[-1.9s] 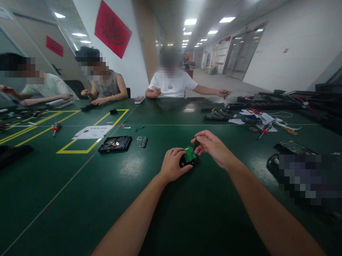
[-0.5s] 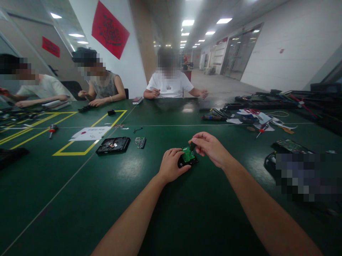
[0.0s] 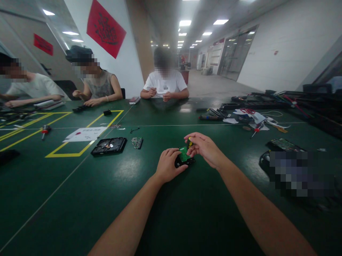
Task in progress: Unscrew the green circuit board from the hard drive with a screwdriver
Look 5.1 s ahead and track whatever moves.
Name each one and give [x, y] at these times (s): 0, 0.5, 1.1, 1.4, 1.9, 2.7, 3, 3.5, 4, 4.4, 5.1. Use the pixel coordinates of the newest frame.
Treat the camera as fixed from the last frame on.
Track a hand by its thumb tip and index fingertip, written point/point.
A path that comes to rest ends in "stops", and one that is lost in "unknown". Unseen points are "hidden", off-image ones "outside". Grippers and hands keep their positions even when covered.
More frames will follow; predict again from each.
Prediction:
left hand: [187, 166]/[184, 153] [187, 166]/[183, 152] [186, 166]/[182, 151] [186, 166]/[181, 149] [178, 154]/[175, 148] [185, 164]/[183, 155] [186, 165]/[184, 155] stops
right hand: [189, 138]/[186, 138] [189, 137]/[193, 137] [191, 138]/[188, 139] [190, 138]/[187, 140] [192, 137]/[194, 138] [189, 138]/[193, 140] [188, 138]/[194, 140] [191, 138]/[187, 139] [189, 141]/[190, 142] [190, 138]/[192, 140] [191, 139]/[188, 141]

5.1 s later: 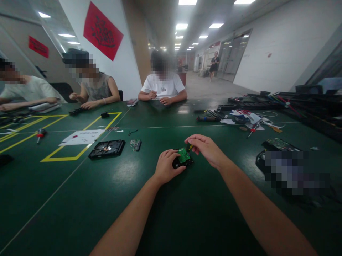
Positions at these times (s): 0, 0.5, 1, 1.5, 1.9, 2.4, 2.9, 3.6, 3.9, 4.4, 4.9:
right hand: [189, 140]/[186, 141] [189, 141]/[188, 143] [188, 141]/[189, 141] [188, 138]/[193, 138] [191, 138]/[186, 139] stops

